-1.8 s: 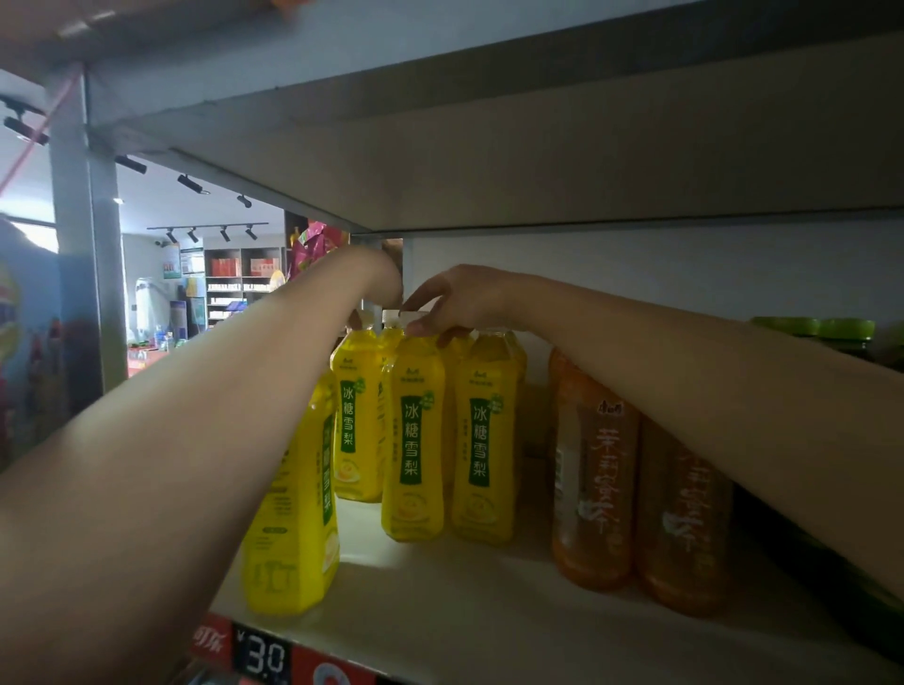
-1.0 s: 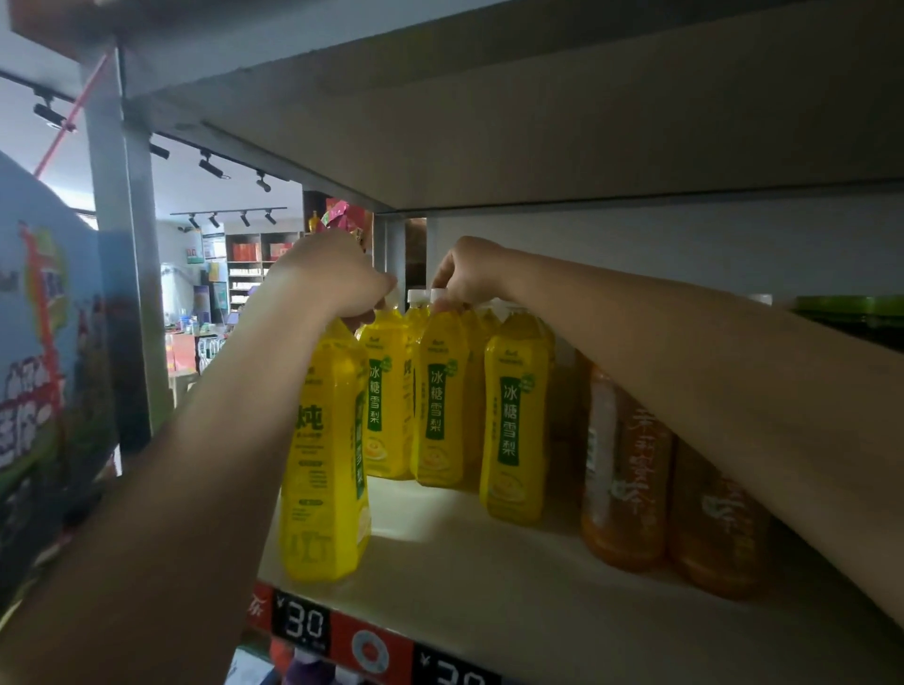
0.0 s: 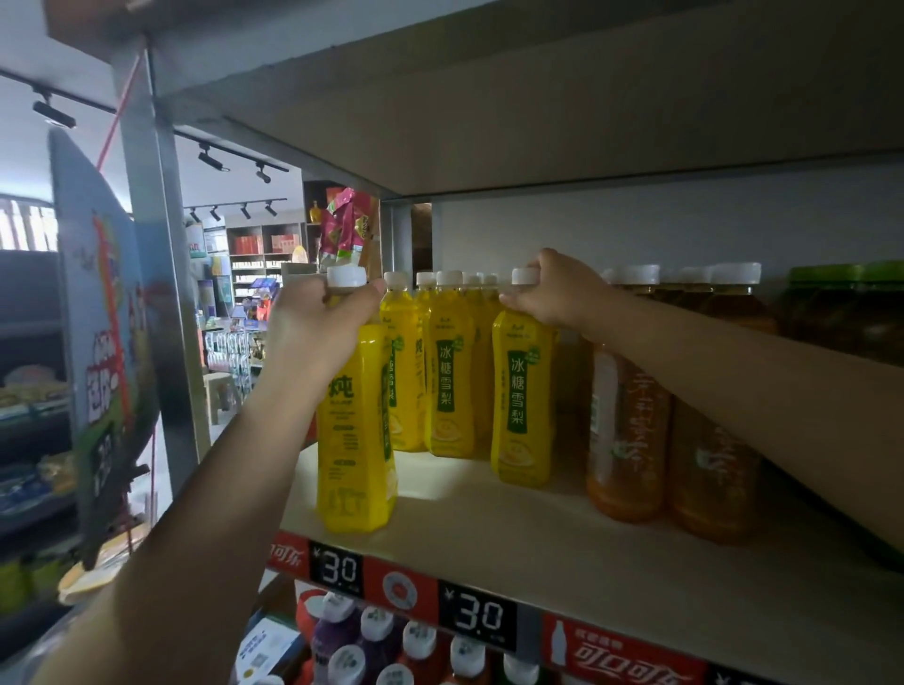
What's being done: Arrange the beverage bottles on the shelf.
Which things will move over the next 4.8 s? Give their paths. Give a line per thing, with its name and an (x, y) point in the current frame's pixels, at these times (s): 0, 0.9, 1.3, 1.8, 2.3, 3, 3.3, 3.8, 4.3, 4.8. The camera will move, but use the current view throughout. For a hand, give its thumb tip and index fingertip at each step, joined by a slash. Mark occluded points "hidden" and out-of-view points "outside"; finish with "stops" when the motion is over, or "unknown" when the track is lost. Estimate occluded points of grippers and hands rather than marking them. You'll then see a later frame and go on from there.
yellow pear drink bottle: (356, 412) (442, 380) (443, 382) (441, 383) (441, 383) (443, 382) (432, 383) (405, 385) (414, 385) (414, 385)
yellow pear drink bottle: (523, 384) (510, 382) (509, 380) (510, 381) (509, 380) (508, 380) (508, 378) (503, 383) (486, 385) (514, 382)
left hand: (377, 272)/(378, 298) (464, 270)/(457, 289) (459, 273)/(457, 291) (458, 290)/(426, 281) (465, 351)/(426, 325) (466, 377)/(437, 353) (445, 373)/(414, 344) (408, 367)/(402, 330) (424, 373)/(398, 336) (424, 371)/(398, 336)
right hand: (496, 295)/(523, 274) (486, 276)/(502, 263) (493, 290)/(514, 258) (496, 345)/(522, 291) (505, 402)/(525, 383) (507, 416)/(527, 382) (505, 413)/(525, 387) (481, 422)/(512, 395) (472, 419)/(498, 386) (497, 412)/(525, 394)

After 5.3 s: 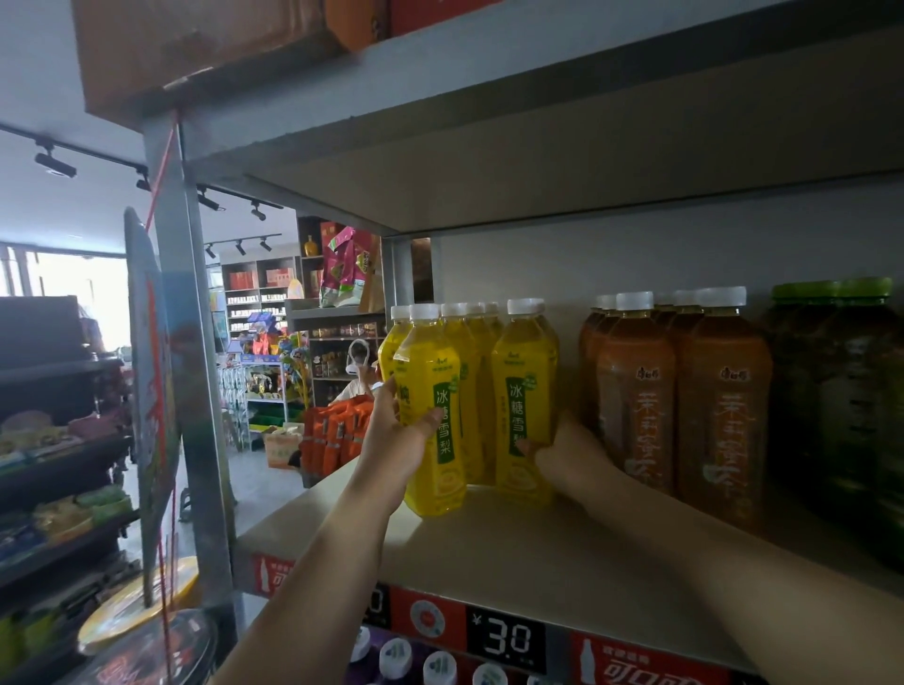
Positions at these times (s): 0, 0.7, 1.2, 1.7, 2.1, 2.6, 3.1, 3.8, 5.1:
yellow pear drink bottle: (431, 415) (446, 414) stops
yellow pear drink bottle: (525, 405) (515, 411) (513, 413) stops
left hand: (439, 402)/(410, 369) (438, 407)/(431, 373) (455, 415)/(446, 379) (406, 363)/(402, 363) (420, 357)/(421, 375) (424, 368)/(425, 374) (475, 430)/(447, 390) (503, 442)/(467, 386) unknown
right hand: (515, 436)/(537, 414) (508, 440)/(525, 410) (504, 442)/(523, 409) (519, 385)/(532, 385) (527, 373)/(535, 384) (513, 387)/(526, 386) (495, 447)/(533, 405) (553, 480)/(571, 434) unknown

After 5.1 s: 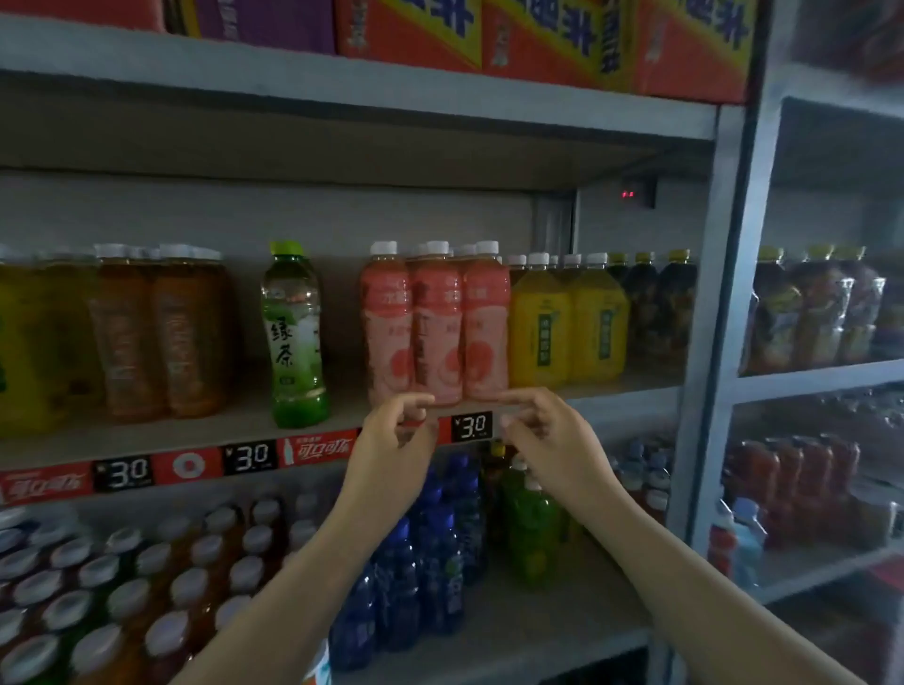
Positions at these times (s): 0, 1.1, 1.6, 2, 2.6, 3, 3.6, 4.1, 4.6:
orange honey tea bottle: (126, 336) (126, 336) (126, 336) (126, 336) (126, 336) (126, 336) (120, 337) (111, 336) (98, 335)
left hand: (434, 412)/(439, 395) (264, 377)/(257, 351) (310, 374)/(290, 324) (310, 370)/(285, 328) (274, 321)/(301, 322) (157, 334)/(156, 322) (148, 332)/(134, 318) (152, 358)/(150, 323) (148, 350)/(130, 319)
right hand: (500, 414)/(495, 395) (359, 370)/(354, 351) (310, 356)/(309, 344) (302, 353)/(307, 347) (315, 328)/(320, 336) (248, 336)/(265, 304) (156, 317)/(226, 309) (159, 329)/(214, 313) (157, 331)/(215, 307)

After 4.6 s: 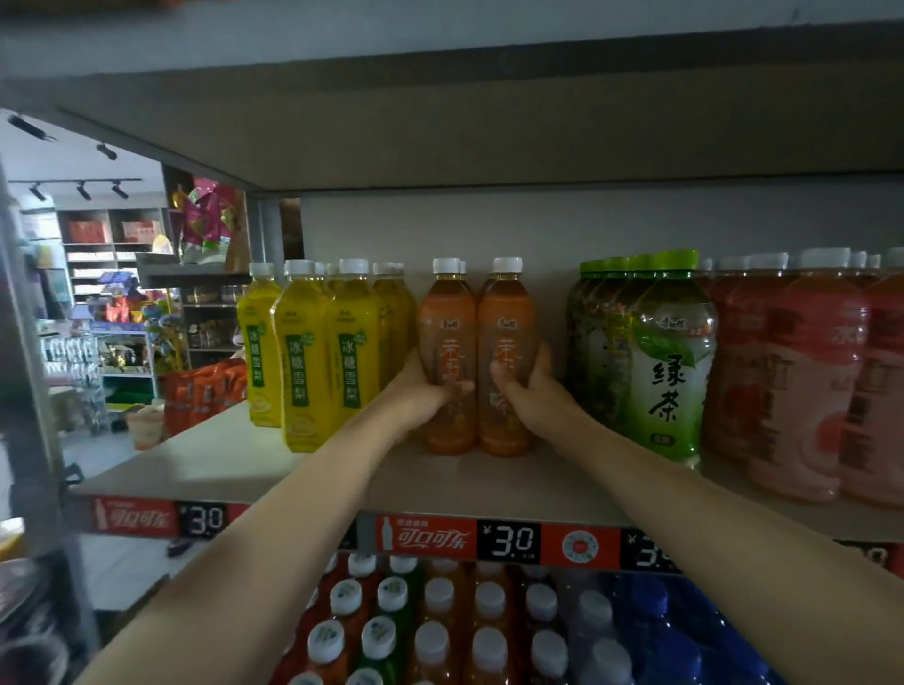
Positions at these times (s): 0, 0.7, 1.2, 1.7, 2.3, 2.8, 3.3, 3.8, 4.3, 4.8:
yellow pear drink bottle: (304, 360) (304, 360) (303, 361) (307, 361) (261, 371) (251, 376) (362, 381) (459, 384) (470, 373) (470, 373)
yellow pear drink bottle: (357, 353) (357, 353) (363, 360) (376, 358) (373, 359) (386, 374) (481, 385) (546, 392) (555, 392) (555, 392)
orange honey tea bottle: (448, 360) (441, 342) stops
orange honey tea bottle: (507, 360) (510, 310) stops
left hand: (479, 377)/(451, 339) (330, 350)/(261, 323) (340, 370)/(303, 338) (335, 368)/(299, 337) (286, 372)/(253, 346) (282, 376)/(244, 343) (392, 379)/(357, 336) (490, 377)/(453, 339) (431, 346)/(425, 334) (340, 270)/(351, 274)
right hand: (488, 357)/(528, 329) (346, 363)/(382, 335) (343, 352)/(383, 340) (358, 352)/(398, 335) (356, 352)/(394, 332) (364, 376)/(399, 345) (455, 389)/(499, 359) (522, 397)/(560, 362) (510, 404)/(582, 337) (323, 330)/(349, 295)

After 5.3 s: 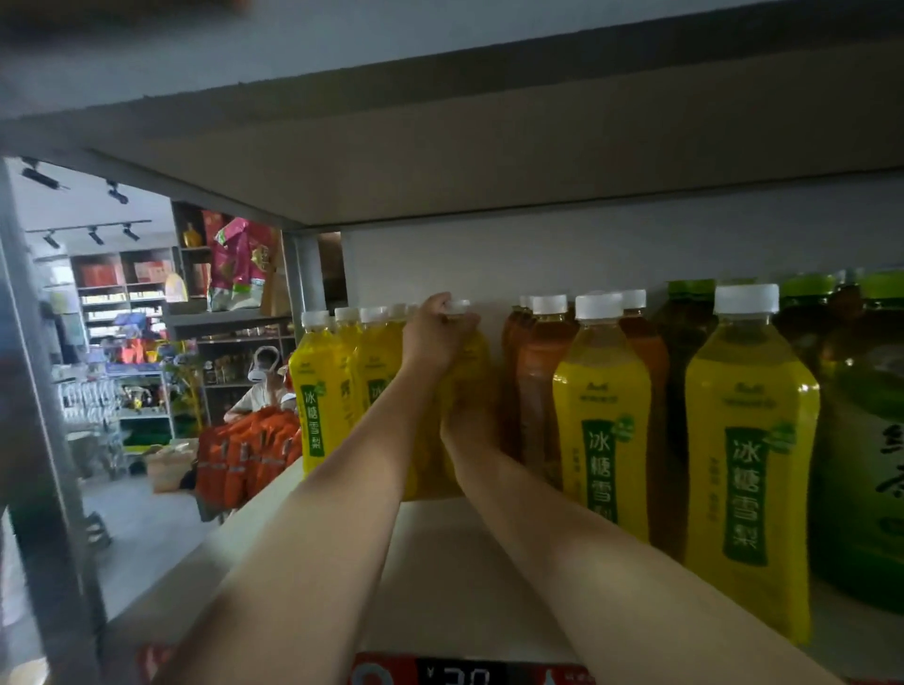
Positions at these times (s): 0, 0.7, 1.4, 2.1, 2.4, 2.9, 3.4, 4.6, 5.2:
yellow pear drink bottle: (466, 388) (446, 399) (443, 402) (446, 401) (460, 397) (475, 393) (477, 395) (452, 388) (449, 390)
left hand: (474, 308)/(449, 292) (467, 308)/(463, 303) (481, 298)/(458, 319) (469, 301)/(463, 297) (457, 303)/(460, 302) (456, 303)/(459, 300) (458, 302)/(460, 302) (459, 310)/(470, 300) (459, 283)/(470, 280)
right hand: (452, 392)/(470, 376) (431, 397)/(484, 387) (447, 396)/(472, 384) (432, 396)/(475, 392) (449, 395)/(492, 388) (460, 392)/(508, 388) (460, 395)/(513, 392) (442, 419)/(471, 408) (463, 382)/(469, 373)

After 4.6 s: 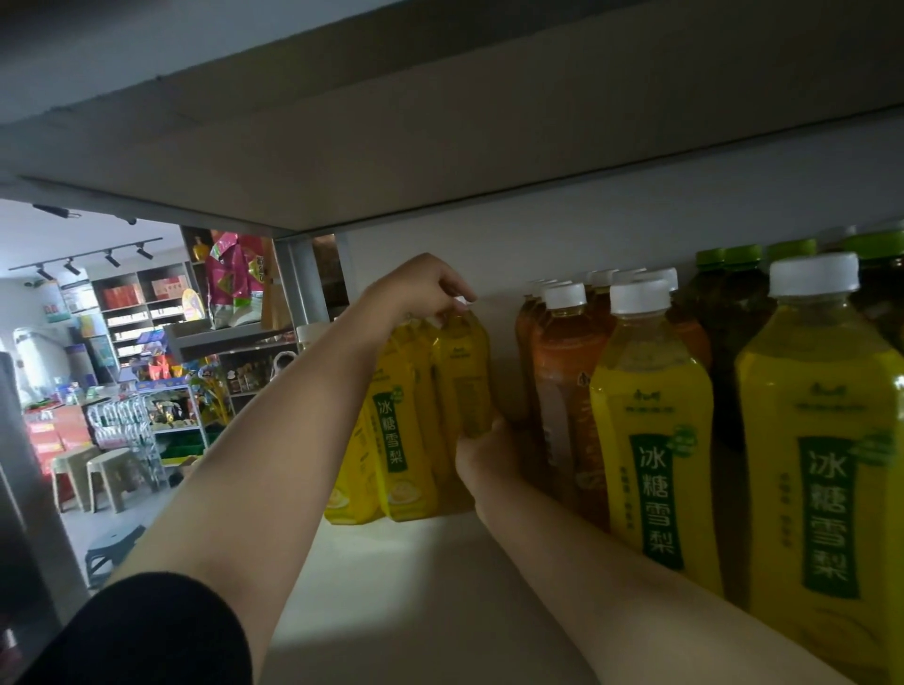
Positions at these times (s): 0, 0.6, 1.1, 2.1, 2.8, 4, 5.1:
yellow pear drink bottle: (654, 445) (654, 445) (654, 445) (470, 440) (457, 414) (459, 403) (450, 414)
yellow pear drink bottle: (349, 487) (349, 487) (349, 487) (349, 487) (349, 487) (328, 427) (328, 430)
left hand: (465, 307)/(477, 295) (460, 281)/(472, 276) (589, 416)/(595, 398) (500, 452)/(477, 425) (442, 471)/(432, 482) (360, 448)/(287, 405) (363, 430)/(322, 407)
right hand: (457, 426)/(487, 411) (474, 389)/(481, 376) (632, 528)/(628, 479) (472, 537)/(458, 477) (483, 475)/(489, 458) (442, 445)/(473, 416) (439, 448)/(457, 435)

